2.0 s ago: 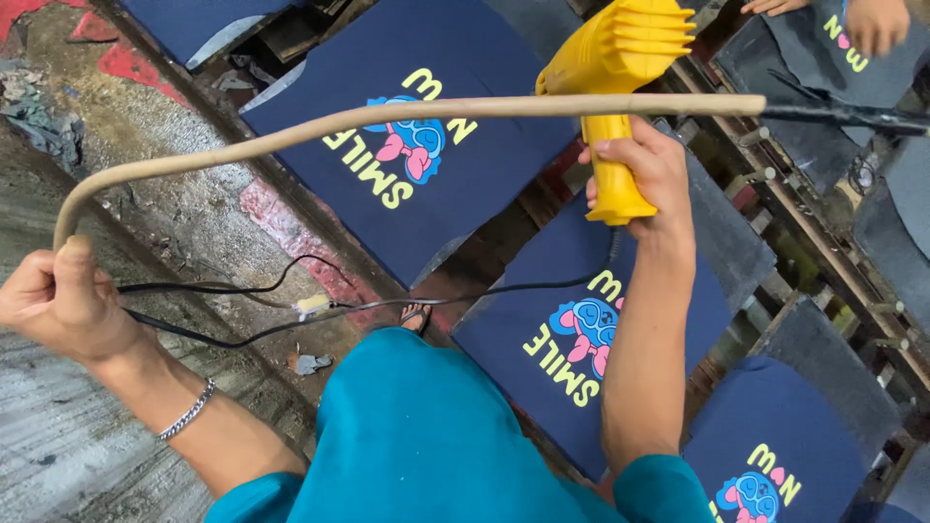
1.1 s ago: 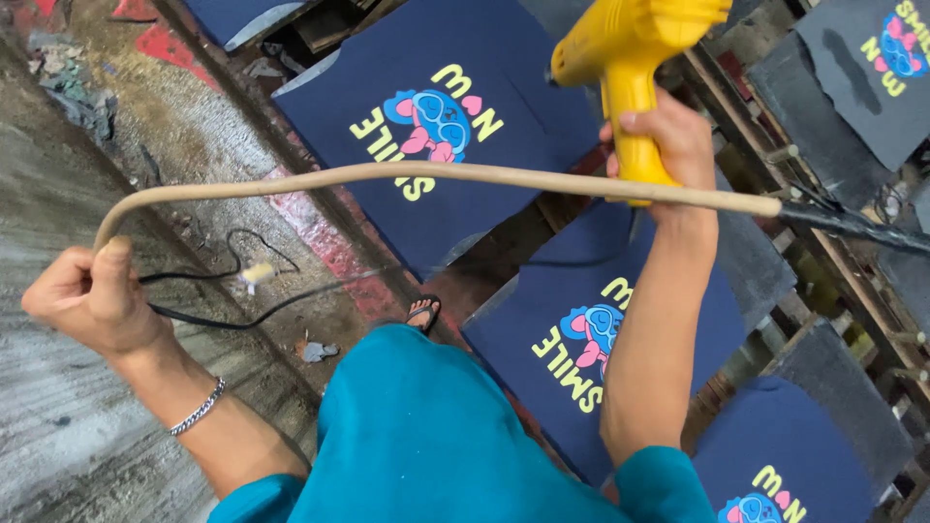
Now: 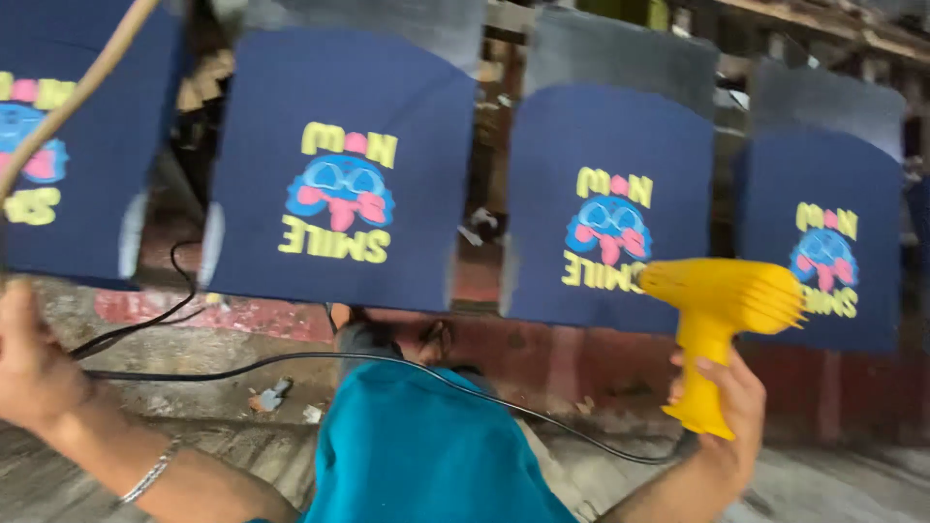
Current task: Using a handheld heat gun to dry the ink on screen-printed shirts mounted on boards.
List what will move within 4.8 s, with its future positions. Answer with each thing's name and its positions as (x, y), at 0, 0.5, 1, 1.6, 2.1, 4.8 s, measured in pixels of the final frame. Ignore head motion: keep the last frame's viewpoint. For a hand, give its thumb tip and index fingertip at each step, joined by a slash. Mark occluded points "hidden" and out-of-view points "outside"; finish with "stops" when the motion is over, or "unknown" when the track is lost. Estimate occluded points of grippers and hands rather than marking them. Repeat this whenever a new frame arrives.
yellow heat gun: (715, 312) (668, 312) (684, 300) (686, 287) (746, 260) hidden
beige power cable with black taped joint: (65, 109) (209, 126) (306, 101) (295, 78) (318, 67) hidden
left hand: (24, 286)/(22, 299) (160, 259)/(167, 329) (276, 241)/(266, 293) (249, 235)/(254, 279) (260, 231)/(256, 280) unknown
right hand: (700, 363)/(691, 346) (665, 366)/(654, 336) (677, 360)/(673, 326) (671, 342)/(670, 319) (714, 299)/(715, 282) (789, 247)/(828, 230)

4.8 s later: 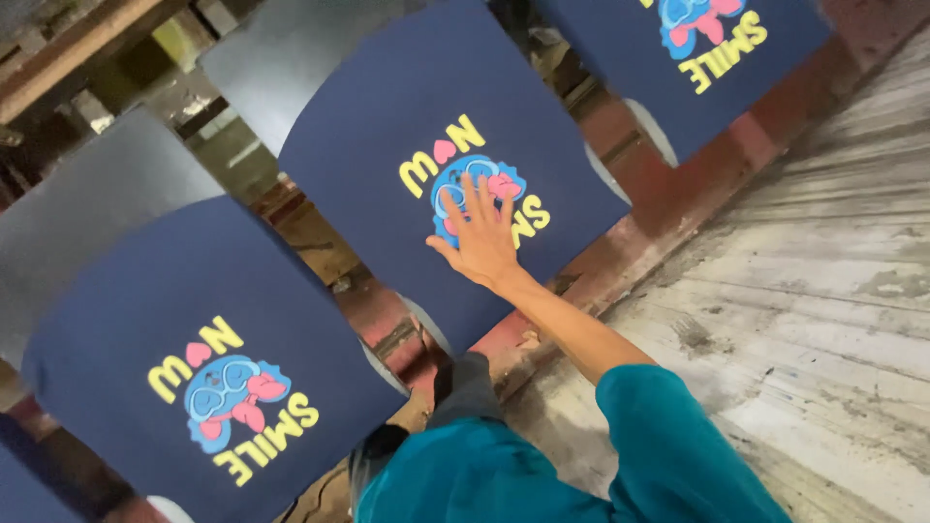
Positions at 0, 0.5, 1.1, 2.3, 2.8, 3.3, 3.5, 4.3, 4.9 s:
right hand: (435, 231)/(451, 182) (565, 154)/(558, 128) outside outside outside outside outside outside outside

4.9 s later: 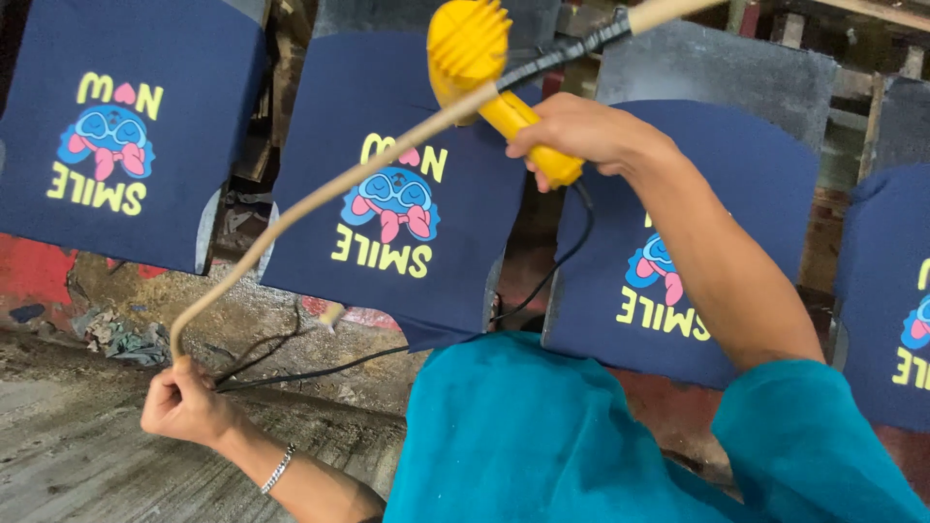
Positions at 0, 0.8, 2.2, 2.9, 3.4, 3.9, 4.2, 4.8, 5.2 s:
yellow heat gun: (480, 73) (451, 62) (783, 213) (790, 209) (802, 246) (824, 221) (807, 226) (817, 221) (797, 215)
beige power cable with black taped joint: (385, 157) (436, 168) (529, 131) (397, 218) (404, 246) (397, 259) (529, 160) (550, 139) (590, 92)
left hand: (176, 354)/(203, 377) (218, 355)/(233, 373) (270, 369)/(283, 391) (288, 443)/(303, 465) (298, 484)/(323, 511) (305, 497)/(325, 512) (322, 485)/(337, 497) (337, 472)/(352, 483) (339, 427)/(354, 448)
right hand: (509, 151)/(526, 161) (486, 128)/(505, 145) (779, 289)/(770, 292) (789, 290)/(799, 304) (818, 321)/(830, 335) (823, 303)/(830, 321) (813, 300)/(824, 317) (832, 289)/(833, 305) (821, 284)/(819, 228)

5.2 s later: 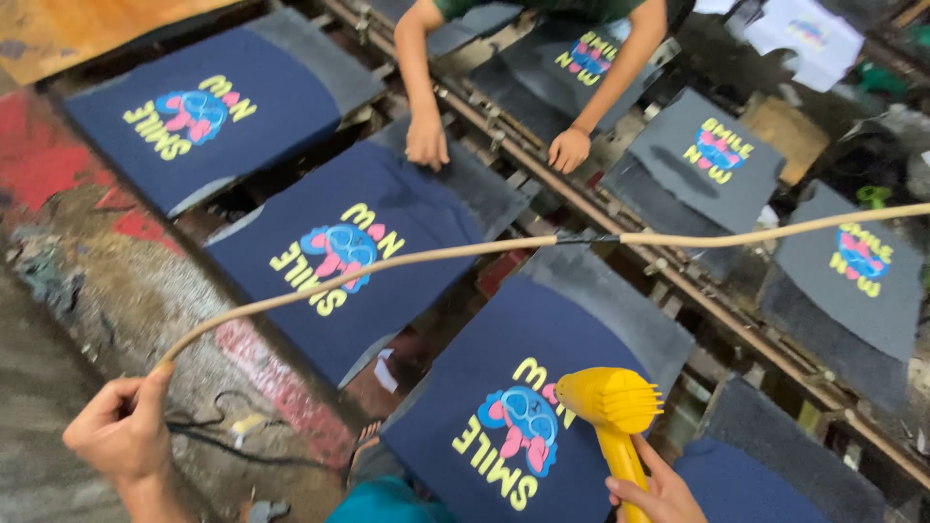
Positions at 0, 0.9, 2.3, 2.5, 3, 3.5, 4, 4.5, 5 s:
yellow heat gun: (612, 411) (580, 389) (599, 397) (587, 404) (581, 392) (579, 390) (588, 400) (603, 397) (599, 423)
beige power cable with black taped joint: (501, 245) (490, 220) (447, 222) (450, 224) (452, 225) (448, 230) (339, 221) stops
left hand: (162, 362)/(156, 391) (181, 268)/(172, 295) (162, 251)/(154, 277) (165, 255)/(154, 284) (163, 257)/(157, 284) (134, 264)/(131, 293) (132, 268)/(130, 291) (132, 261)/(128, 292) (137, 257)/(130, 289)
right hand: (608, 473)/(628, 436) (568, 450)/(580, 417) (579, 448)/(593, 420) (574, 457)/(586, 423) (567, 450)/(575, 417) (565, 446)/(575, 415) (570, 456)/(580, 420) (581, 447)/(595, 412) (587, 474)/(590, 444)

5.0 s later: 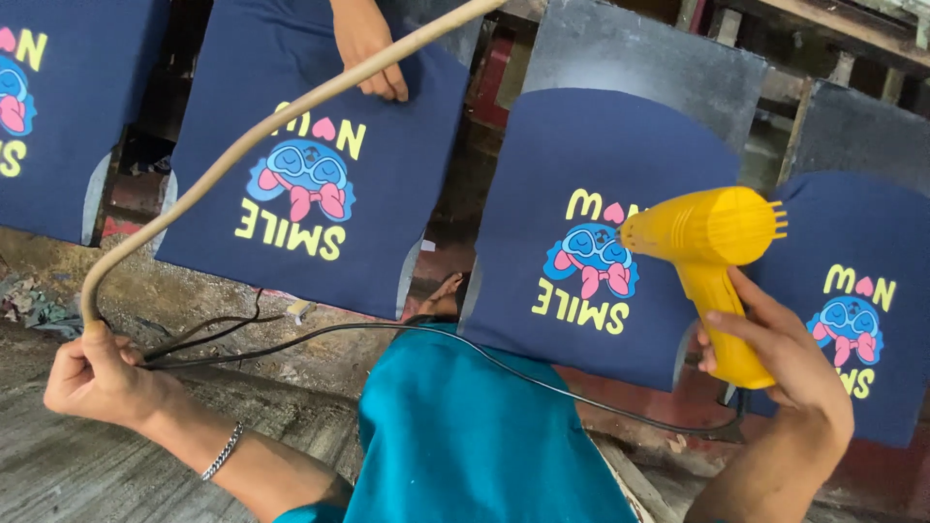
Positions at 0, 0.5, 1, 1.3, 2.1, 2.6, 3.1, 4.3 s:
yellow heat gun: (703, 247) (724, 219) (753, 242) (746, 248) (719, 285) (719, 260) (689, 253) (687, 265)
beige power cable with black taped joint: (262, 131) (250, 133) (312, 99) (320, 95) (310, 133) (297, 179) (427, 244) (402, 259)
left hand: (94, 320)/(122, 352) (101, 311)/(130, 344) (121, 302)/(136, 317) (143, 287)/(156, 312) (146, 321)/(163, 350) (154, 393)/(173, 418) (276, 505)/outside (311, 509)/(326, 521)
right hand: (708, 311)/(695, 270) (714, 292)/(709, 249) (735, 310)/(733, 276) (731, 316)/(733, 270) (702, 358)/(705, 300) (713, 329)/(709, 261) (715, 323)/(689, 254) (718, 329)/(681, 267)

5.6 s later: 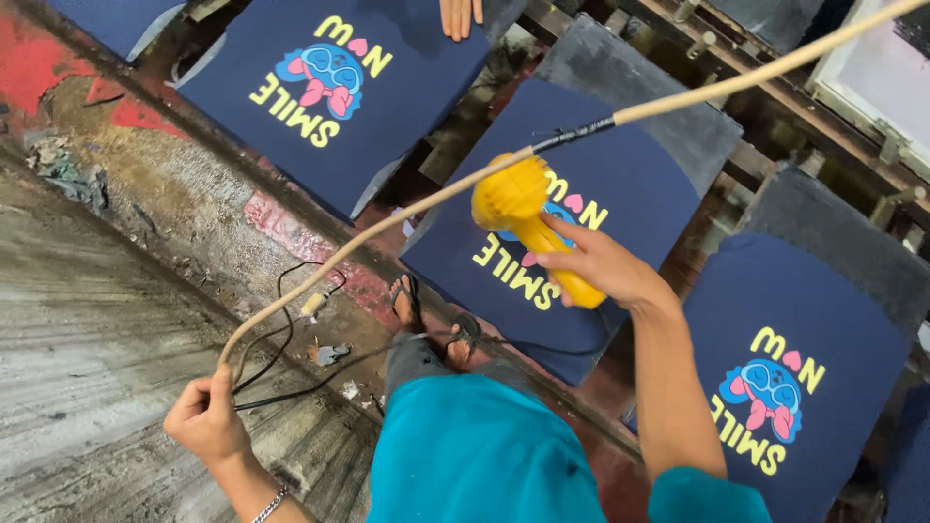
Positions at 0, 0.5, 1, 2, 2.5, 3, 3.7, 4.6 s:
yellow heat gun: (520, 208) (576, 249) (591, 255) (553, 247) (550, 270) (584, 310) (552, 299) (505, 263)
beige power cable with black taped joint: (501, 164) (535, 150) (523, 84) (564, 97) (463, 131) (490, 113) (447, 130) (445, 131)
left hand: (224, 365)/(230, 387) (262, 305)/(262, 329) (255, 234)/(249, 265) (350, 176)/(313, 189) (344, 184)/(319, 205) stops
right hand: (536, 257)/(530, 216) (590, 304)/(588, 256) (597, 303)/(593, 270) (533, 297)/(547, 276) (519, 312)/(551, 296) (538, 344)/(587, 339) (513, 339)/(553, 316) (475, 304)/(515, 278)

